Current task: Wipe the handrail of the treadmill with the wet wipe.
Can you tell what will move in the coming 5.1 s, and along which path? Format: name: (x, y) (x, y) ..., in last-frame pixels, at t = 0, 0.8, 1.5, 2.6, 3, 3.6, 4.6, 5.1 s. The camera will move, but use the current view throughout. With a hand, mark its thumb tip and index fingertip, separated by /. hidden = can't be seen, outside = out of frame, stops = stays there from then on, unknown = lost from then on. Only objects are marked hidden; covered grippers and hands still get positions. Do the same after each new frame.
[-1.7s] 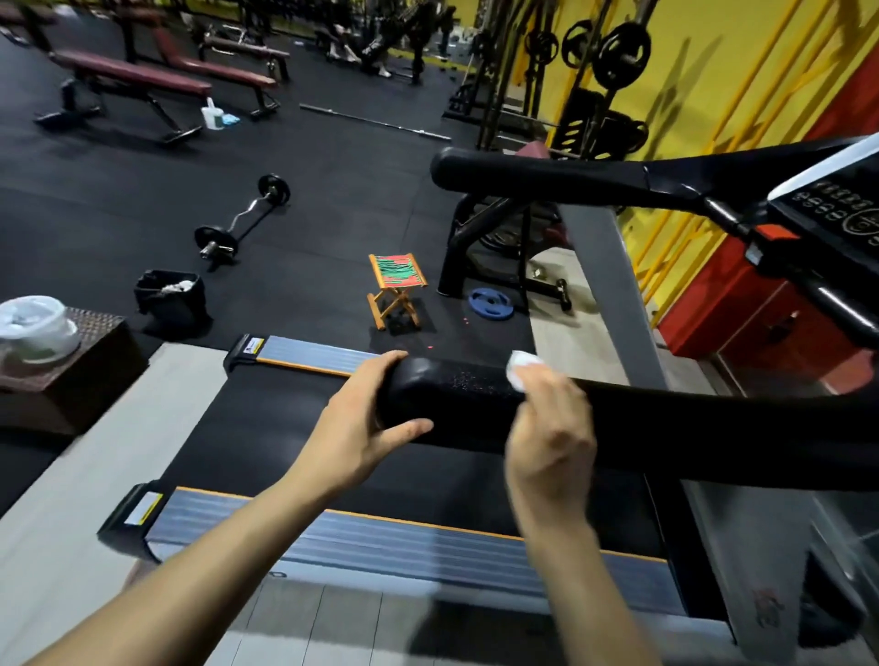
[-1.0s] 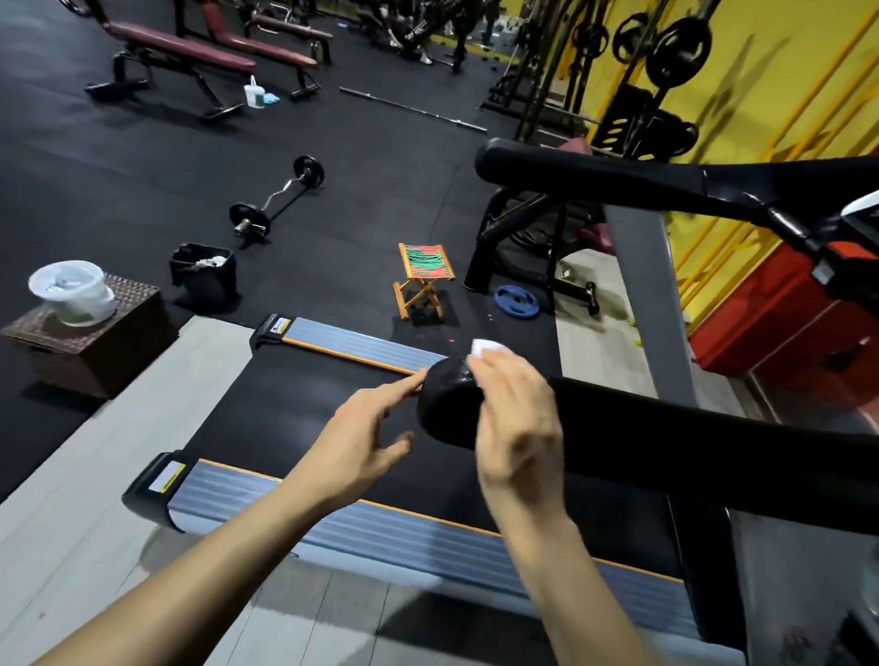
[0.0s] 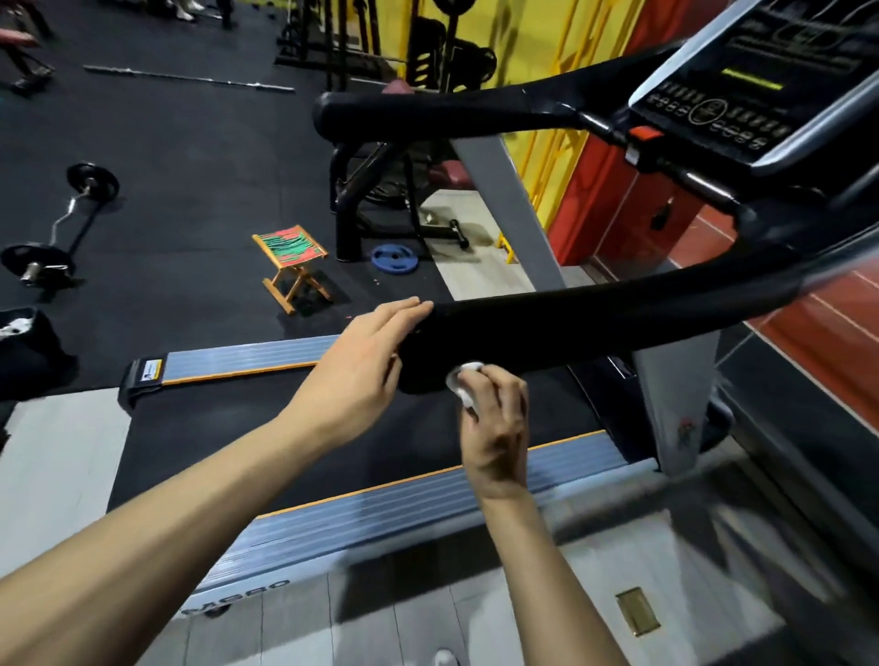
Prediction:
white wet wipe: (464, 383) (587, 336) (657, 341) (818, 241) (703, 317) (680, 339) (711, 336) (709, 337)
left hand: (377, 362)/(423, 306) (413, 384)/(457, 325) (510, 362)/(529, 308) (674, 336)/(690, 290) (666, 339)/(696, 288) (647, 357)/(679, 313) (632, 384)/(659, 343) (624, 388)/(660, 352)
right hand: (473, 384)/(466, 369) (579, 357)/(581, 334) (647, 354)/(650, 335) (826, 276)/(819, 247) (701, 330)/(706, 312) (677, 355)/(690, 334) (712, 350)/(714, 333) (717, 346)/(702, 328)

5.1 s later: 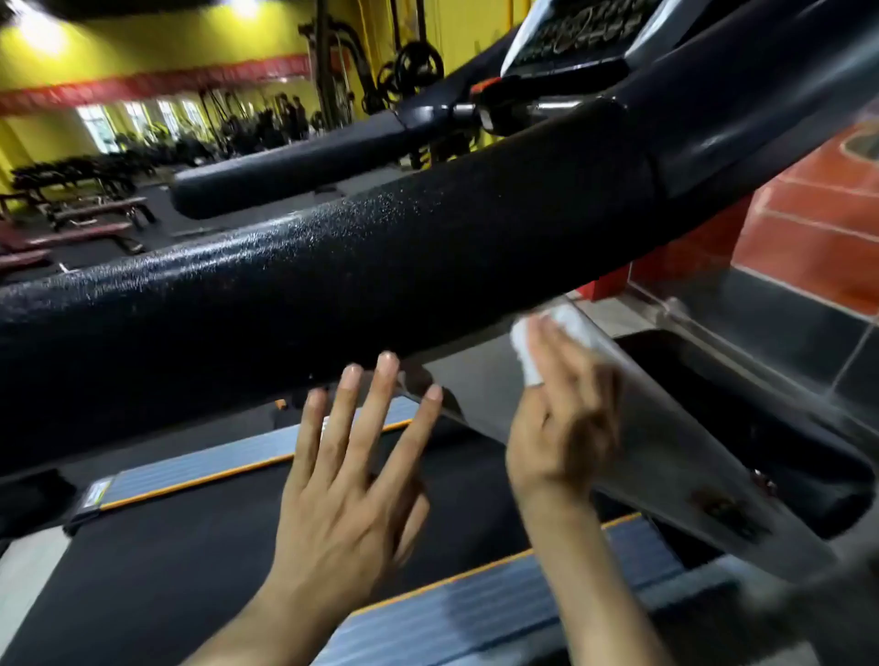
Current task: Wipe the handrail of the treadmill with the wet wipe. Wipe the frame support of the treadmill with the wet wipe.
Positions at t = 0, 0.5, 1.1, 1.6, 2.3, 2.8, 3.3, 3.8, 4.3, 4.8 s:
white wet wipe: (545, 336) (468, 376) (569, 377) (557, 435) (674, 434) (684, 471) (611, 476) (635, 432) (666, 477) (661, 486)
left hand: (403, 469)/(426, 385) (440, 464)/(439, 410) (448, 478)/(454, 430) (502, 431)/(516, 380) (507, 430)/(522, 382) (531, 459)/(566, 418) (514, 455)/(567, 421) (563, 483)/(604, 439) (617, 512)/(650, 464) (618, 508)/(658, 469)
right hand: (558, 352)/(536, 323) (485, 400)/(461, 380) (577, 406)/(558, 379) (563, 454)/(547, 439) (658, 460)/(676, 428) (665, 492)/(691, 463) (607, 502)/(617, 473) (630, 468)/(637, 428) (642, 508)/(665, 475) (629, 519)/(659, 486)

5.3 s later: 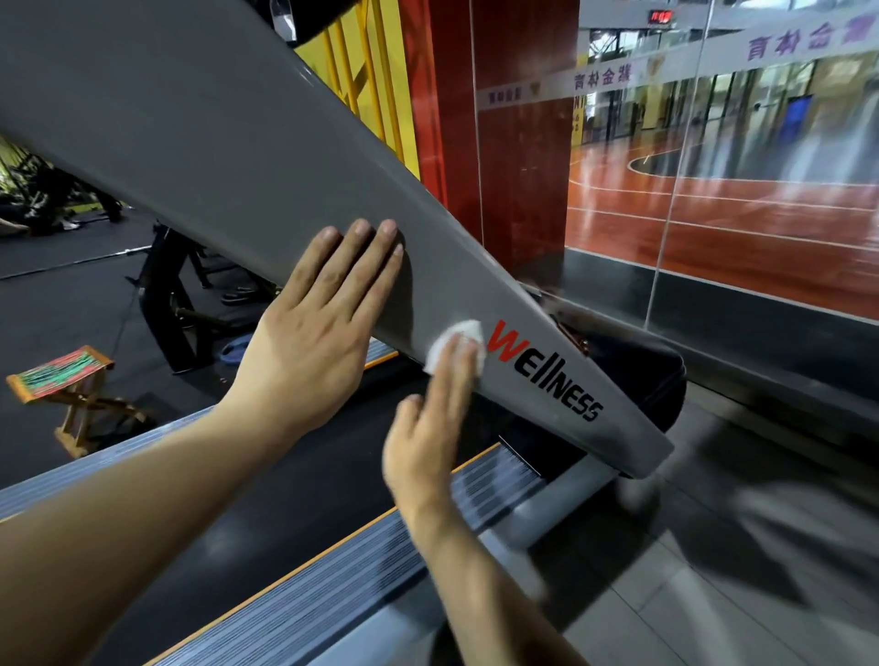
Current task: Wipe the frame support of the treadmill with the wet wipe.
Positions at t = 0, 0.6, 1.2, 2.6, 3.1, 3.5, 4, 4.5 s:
white wet wipe: (456, 345) (533, 367) (595, 378) (577, 371) (597, 365) (616, 393) (585, 431) (608, 410)
left hand: (356, 310)/(389, 234) (427, 341)/(456, 280) (495, 361)/(518, 313) (550, 393)/(562, 351) (571, 405)/(584, 370) (561, 403)/(585, 366) (556, 402)/(578, 364) (573, 414)/(592, 381)
right hand: (420, 400)/(459, 340) (494, 399)/(536, 359) (577, 393)/(593, 371) (552, 400)/(566, 371) (578, 394)/(583, 366) (610, 408)/(617, 393) (577, 449)/(582, 431) (592, 428)/(606, 405)

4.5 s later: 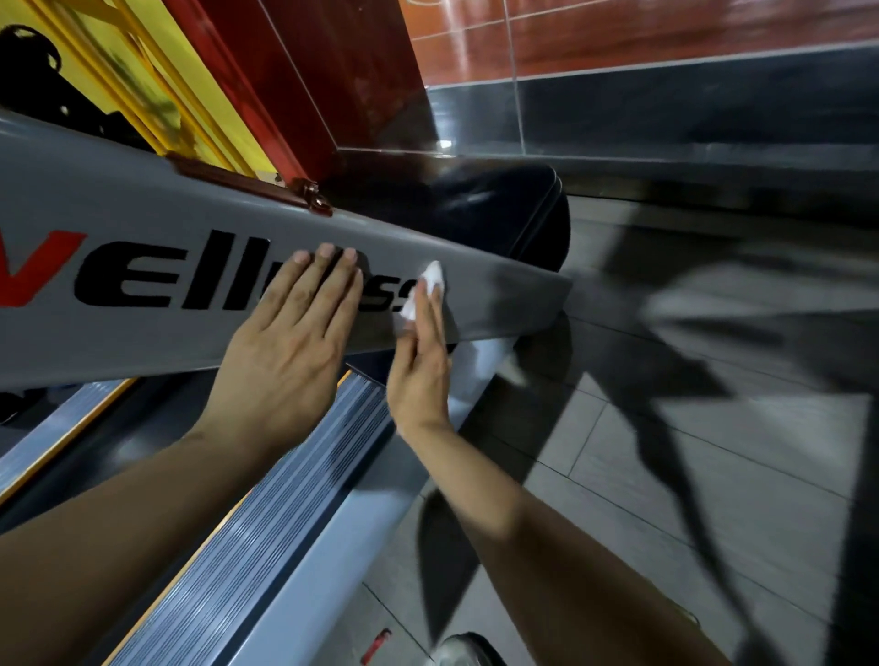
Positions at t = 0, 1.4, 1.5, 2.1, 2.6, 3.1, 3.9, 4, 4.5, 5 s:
white wet wipe: (426, 287) (555, 277) (527, 278) (509, 301) (551, 325) (556, 307) (542, 283) (516, 285) (569, 275) (555, 263)
left hand: (331, 329)/(347, 256) (457, 316)/(468, 264) (455, 312)/(467, 260) (459, 302)/(476, 260) (479, 314)/(509, 274) (481, 312)/(507, 276) (480, 305)/(505, 271) (484, 301)/(504, 271) (476, 307)/(504, 272) (484, 301)/(497, 276)
right hand: (410, 323)/(421, 280) (550, 291)/(555, 274) (522, 300)/(527, 277) (500, 327)/(501, 303) (539, 327)/(549, 321) (545, 318)/(552, 308) (536, 302)/(541, 282) (508, 315)/(505, 289) (562, 284)/(562, 274) (563, 260)/(551, 264)

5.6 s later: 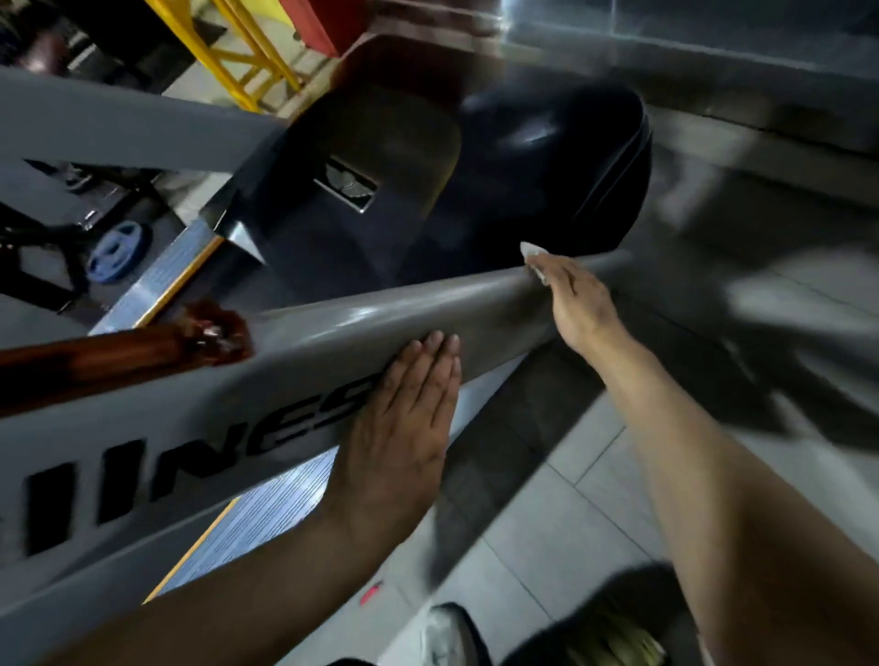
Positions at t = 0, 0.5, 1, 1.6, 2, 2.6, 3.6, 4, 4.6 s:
white wet wipe: (534, 258) (381, 264) (241, 270) outside hidden hidden hidden hidden hidden
left hand: (424, 412)/(446, 346) (85, 520)/(123, 341) outside unknown
right hand: (545, 258)/(520, 252) (398, 261)/(364, 260) (262, 247)/(243, 260) outside unknown

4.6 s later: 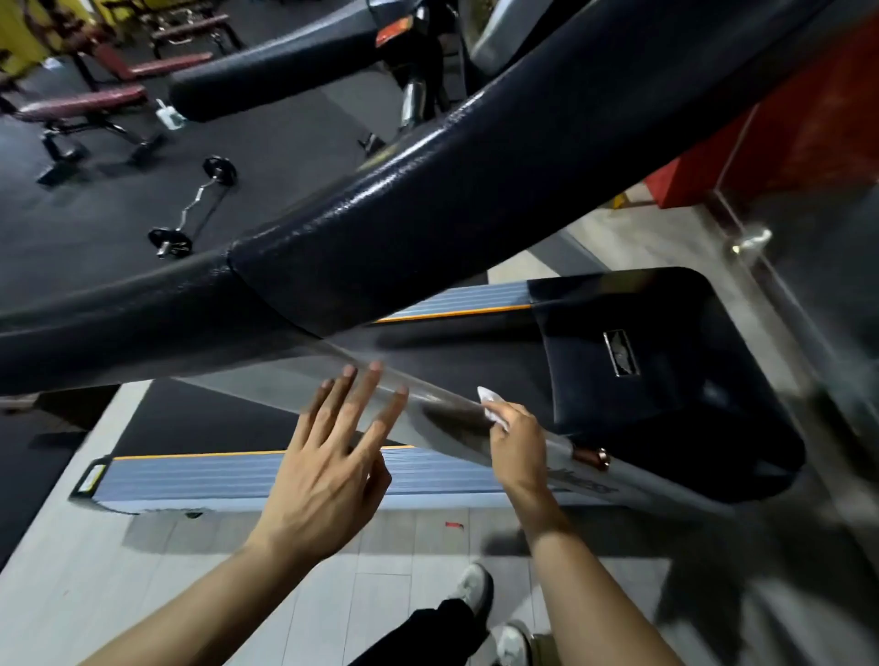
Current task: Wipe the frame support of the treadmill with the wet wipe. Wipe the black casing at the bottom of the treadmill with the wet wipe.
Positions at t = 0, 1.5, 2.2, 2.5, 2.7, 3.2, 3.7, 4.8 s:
white wet wipe: (492, 405) outside outside outside outside (867, 249) (748, 269) (571, 343)
left hand: (375, 451)/(395, 386) outside outside outside outside outside/(878, 310) (798, 314)/(768, 322) (621, 374)/(600, 381)
right hand: (502, 434)/(483, 402) outside outside outside outside (877, 249)/(864, 246) (752, 266)/(747, 268) (579, 346)/(569, 349)

